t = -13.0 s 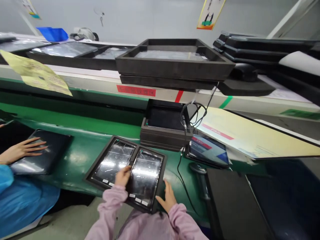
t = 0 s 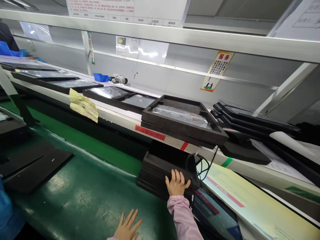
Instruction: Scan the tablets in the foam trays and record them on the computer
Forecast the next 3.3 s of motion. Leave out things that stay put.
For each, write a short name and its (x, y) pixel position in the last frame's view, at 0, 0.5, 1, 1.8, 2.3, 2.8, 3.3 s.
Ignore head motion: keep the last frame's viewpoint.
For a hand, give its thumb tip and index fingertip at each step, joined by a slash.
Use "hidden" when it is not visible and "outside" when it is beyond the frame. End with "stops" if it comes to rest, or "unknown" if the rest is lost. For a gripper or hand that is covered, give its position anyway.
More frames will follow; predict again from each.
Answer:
left hand: (134, 235)/(143, 219) (133, 235)/(143, 220) (126, 232)/(137, 222) stops

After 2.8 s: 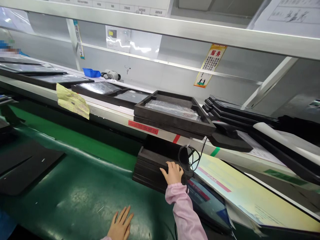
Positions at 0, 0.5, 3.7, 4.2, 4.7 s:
glossy tablet with one label: hidden hidden (71, 179) (76, 178) (102, 197)
glossy tablet with one label: hidden hidden (73, 181) (78, 180) (105, 200)
left hand: (124, 222)/(134, 212) (124, 222)/(134, 212) (86, 186)/(83, 180) (70, 173)/(60, 170) (96, 193)/(90, 185)

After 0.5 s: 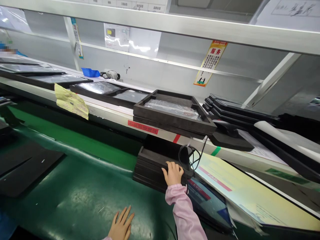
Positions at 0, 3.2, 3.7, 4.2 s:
glossy tablet with one label: hidden (71, 179) (76, 179) (102, 198)
glossy tablet with one label: hidden (73, 182) (78, 181) (105, 200)
left hand: (125, 222)/(135, 212) (86, 187)/(83, 180) (70, 174)/(60, 171) (96, 193)/(90, 186)

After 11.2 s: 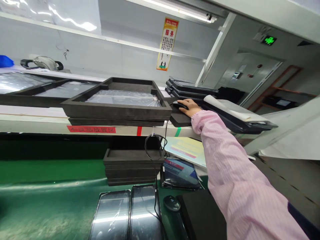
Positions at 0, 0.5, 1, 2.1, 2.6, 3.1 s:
black barcode scanner: (173, 207) (173, 207) (173, 207) outside outside outside
glossy tablet with one label: (111, 217) (111, 217) (108, 227) (102, 239) (101, 239) outside
right hand: (179, 108)/(177, 101) (179, 109)/(178, 100) (199, 181)/(198, 173) outside outside outside

